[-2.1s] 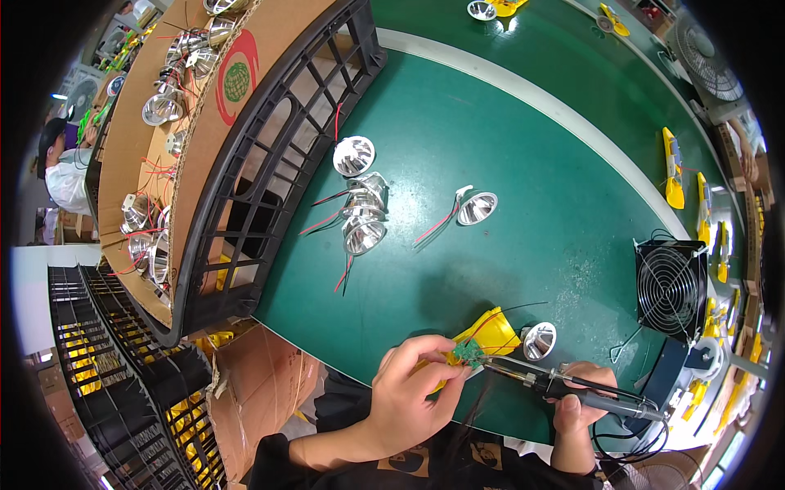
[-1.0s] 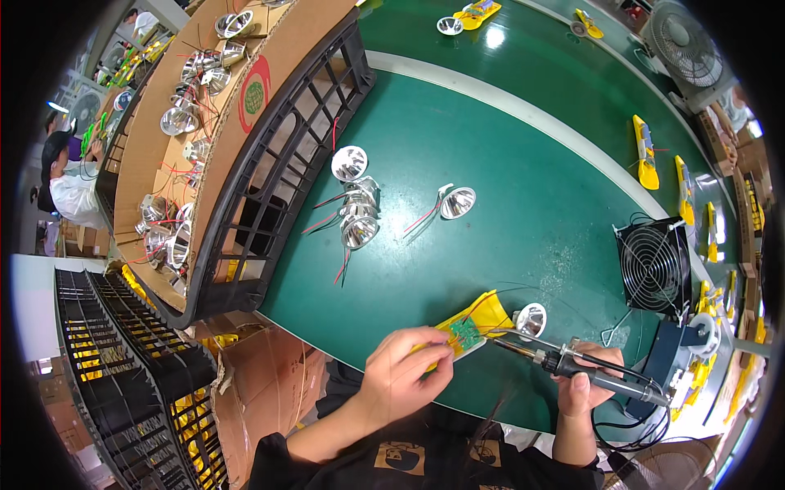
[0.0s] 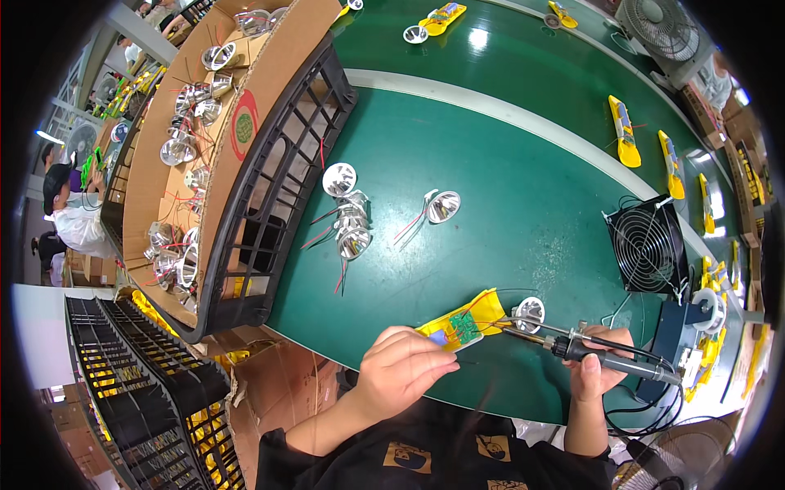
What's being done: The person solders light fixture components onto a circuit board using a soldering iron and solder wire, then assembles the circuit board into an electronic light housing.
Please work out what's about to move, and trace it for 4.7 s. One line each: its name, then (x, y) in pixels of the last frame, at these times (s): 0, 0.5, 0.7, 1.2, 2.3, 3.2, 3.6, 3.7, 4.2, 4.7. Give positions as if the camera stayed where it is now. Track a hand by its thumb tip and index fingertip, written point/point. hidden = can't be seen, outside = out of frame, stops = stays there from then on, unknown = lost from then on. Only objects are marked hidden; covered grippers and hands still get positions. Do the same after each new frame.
soldering iron with solder feeder: (581, 353) (569, 357) (565, 357) (564, 355) (588, 356) (586, 309) (608, 301) (607, 300) (635, 304) (637, 293)
yellow light housing with circuit board: (449, 331) (450, 329) (449, 330) (452, 329) (449, 331) (502, 56) (489, 54) stops
yellow light housing with circuit board: (624, 131) (624, 131) (624, 131) (624, 131) (624, 131) (624, 131) (612, 115) (611, 116) (545, 213) (483, 326)
silver reflector with wires: (529, 315) (529, 315) (529, 315) (529, 315) (529, 315) (521, 42) (516, 36) stops
left hand: (449, 366)/(448, 358) (450, 355)/(448, 351) (450, 354)/(448, 351) (448, 356)/(448, 352) (435, 358)/(433, 334) (516, 71)/(501, 57) (591, 129)/(567, 124) (585, 131)/(568, 124) (479, 217)/(480, 210) (423, 338)/(427, 327)
right hand: (587, 358)/(594, 338) (565, 365)/(574, 346) (560, 365)/(568, 347) (558, 363)/(567, 347) (580, 361)/(588, 341) (572, 299)/(578, 297) (596, 290)/(599, 286) (598, 288)/(600, 284) (629, 288)/(627, 289) (632, 281)/(628, 282)

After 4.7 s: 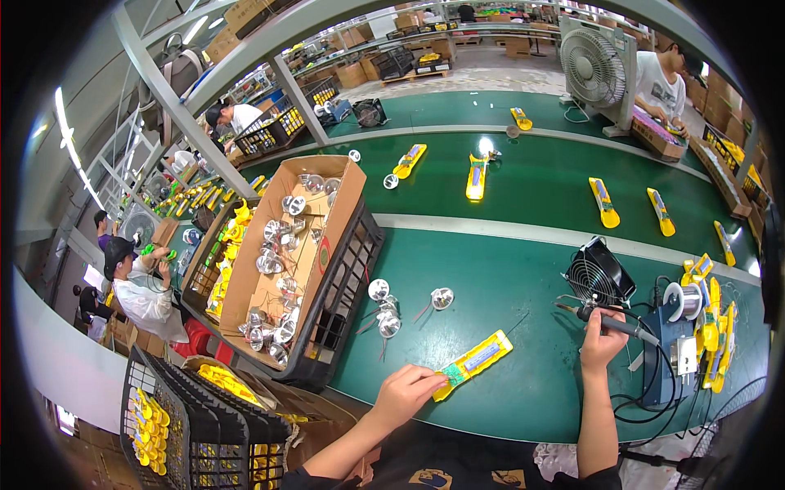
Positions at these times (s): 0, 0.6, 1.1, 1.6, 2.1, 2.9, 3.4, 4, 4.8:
soldering iron with solder feeder: (604, 320) (599, 321) (606, 323) (608, 317) (645, 358) (527, 363) (521, 355) (526, 362) (524, 363)
left hand: (440, 387)/(441, 378) (443, 411)/(446, 393) (421, 322)/(419, 320) (406, 361)/(406, 358) (428, 381)/(428, 379) (437, 397)/(439, 390) (446, 390)/(446, 384) stops
right hand: (594, 312)/(595, 315) (592, 313)/(592, 317) (598, 313)/(597, 314) (601, 308)/(601, 308) (655, 364)/(656, 347) (518, 364)/(528, 352) (515, 355)/(522, 348) (516, 362)/(531, 354) (516, 365)/(523, 359)

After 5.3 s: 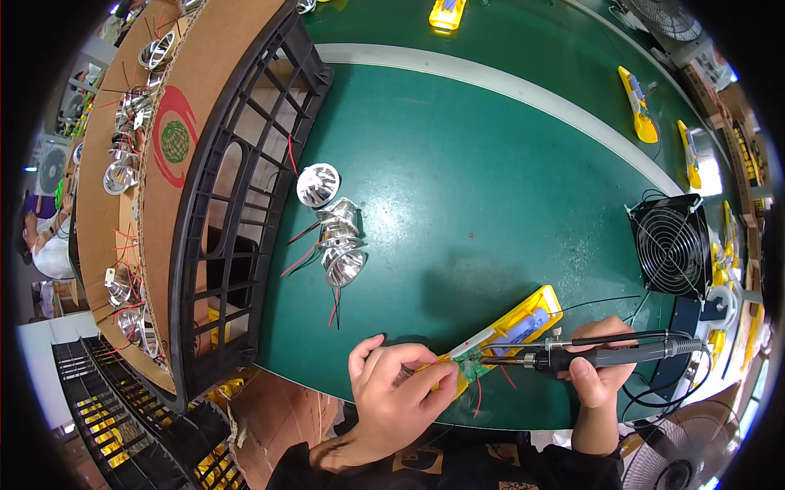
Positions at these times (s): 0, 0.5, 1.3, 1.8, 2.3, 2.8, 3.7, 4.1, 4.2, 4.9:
left hand: (445, 371)/(448, 367) (445, 371)/(448, 369) (444, 371)/(447, 369) (440, 371)/(445, 366) (422, 368)/(430, 365) (436, 380)/(437, 376) stops
right hand: (567, 364)/(572, 344) (567, 363)/(574, 344) (568, 365)/(574, 347) (578, 362)/(583, 343) (578, 356)/(587, 336) (566, 363)/(602, 323) (560, 363)/(598, 325) (574, 362)/(597, 332) (581, 362)/(608, 328) (562, 376)/(569, 360)

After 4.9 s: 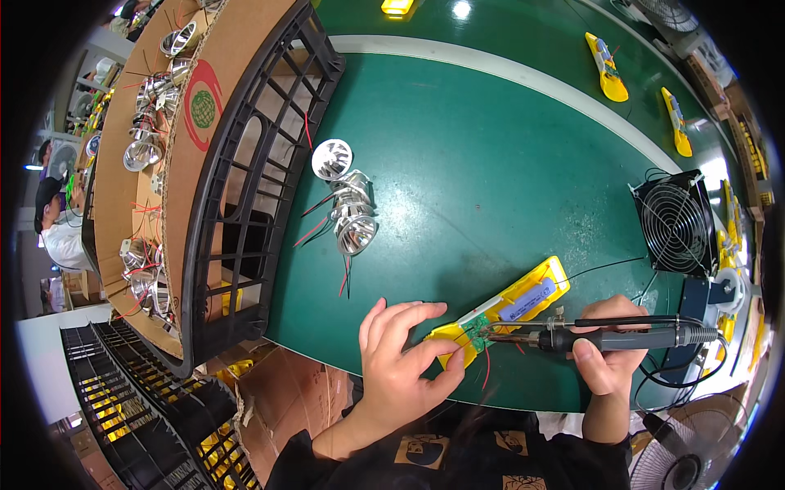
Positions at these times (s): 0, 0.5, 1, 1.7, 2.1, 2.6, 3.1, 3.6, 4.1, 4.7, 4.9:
soldering iron with solder feeder: (586, 342) (587, 341) (563, 430) (539, 442) (536, 441) (538, 436) (543, 439) (539, 437) (535, 438) (543, 436) (543, 438)
left hand: (451, 354)/(449, 349) (453, 353)/(449, 348) (452, 357)/(450, 353) (466, 360)/(462, 354) stops
right hand: (572, 346)/(578, 330) (576, 345)/(583, 329) (535, 446)/(573, 424) (520, 437)/(550, 429) (519, 436)/(550, 429) (519, 435)/(551, 426) (522, 447)/(555, 433) (518, 442)/(552, 427) (513, 444)/(551, 431) (521, 446)/(556, 427) (524, 440)/(555, 429)

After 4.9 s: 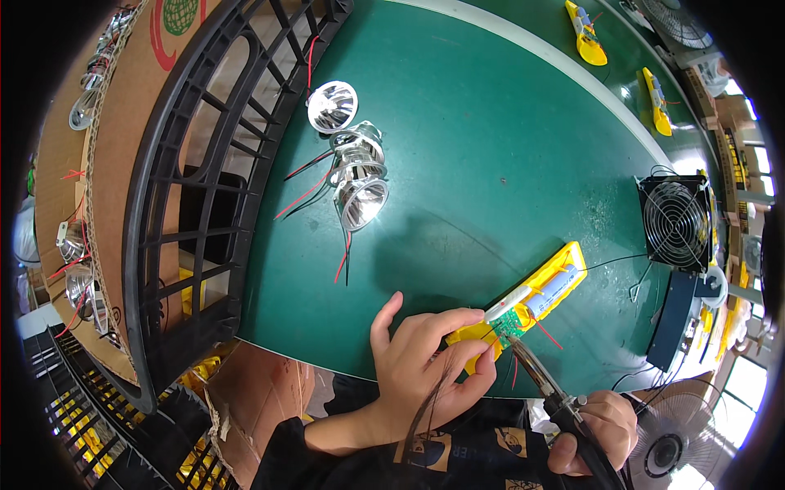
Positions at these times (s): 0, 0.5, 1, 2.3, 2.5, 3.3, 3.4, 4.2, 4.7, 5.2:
soldering iron with solder feeder: (573, 426) (573, 422) (579, 422) (582, 422) (583, 424) (650, 393) (661, 366) (626, 294) (642, 311) (656, 325)
yellow light housing with circuit board: (524, 303) (523, 302) (516, 303) (529, 300) (528, 306) (508, 271) (497, 208) outside outside outside
yellow light housing with circuit board: (585, 33) (585, 33) (585, 33) (585, 33) (585, 33) (585, 33) (585, 33) (585, 33) (607, 54) (557, 334)
silver reflector with wires: hidden hidden hidden hidden hidden hidden (479, 326) (484, 24) outside outside
left hand: (481, 352)/(478, 349) (480, 352)/(477, 349) (476, 353)/(474, 351) (471, 344)/(472, 341) (467, 344)/(467, 344) (466, 331)/(453, 285) (472, 277)/(449, 229) outside (530, 57)/(517, 58) (458, 319)/(439, 312)
right hand: (552, 429)/(585, 417) (551, 428)/(585, 415) (561, 435)/(594, 416) (552, 427)/(586, 411) (556, 422)/(588, 409) (642, 397)/(655, 380) (650, 374)/(661, 358) (630, 326)/(629, 315) (636, 310)/(642, 303) (658, 325)/(661, 311)

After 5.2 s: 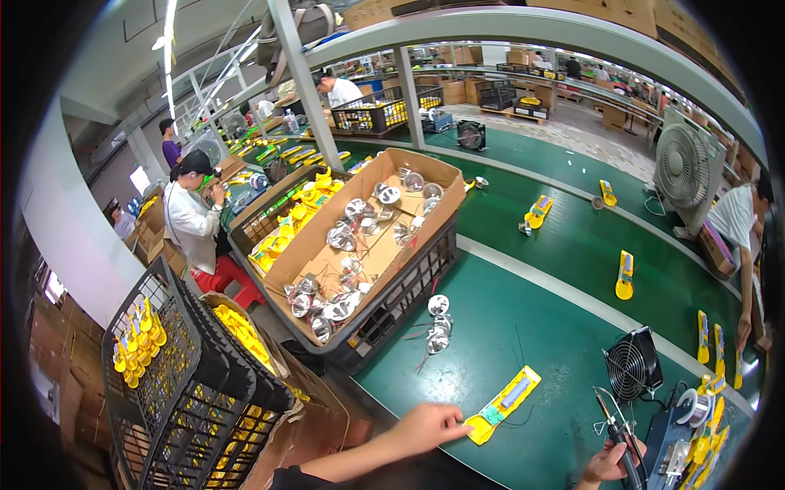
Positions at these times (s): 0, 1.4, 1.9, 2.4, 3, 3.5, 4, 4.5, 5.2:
soldering iron with solder feeder: (622, 447) (608, 432) (600, 453) (555, 474) (537, 474) stops
silver reflector with wires: (438, 305) hidden (467, 390) (464, 398) (463, 405) stops
left hand: (462, 412)/(455, 410) (444, 393)/(453, 379) (470, 418)/(474, 412) (466, 425)/(470, 418) (474, 434)/(472, 430) stops
right hand: (621, 444)/(629, 437) (602, 434)/(605, 431) (596, 452)/(605, 446) (555, 470)/(562, 468) (531, 470)/(538, 476) (528, 468)/(540, 473) (532, 466)/(525, 476) (526, 468)/(541, 471) (531, 475)/(544, 476)

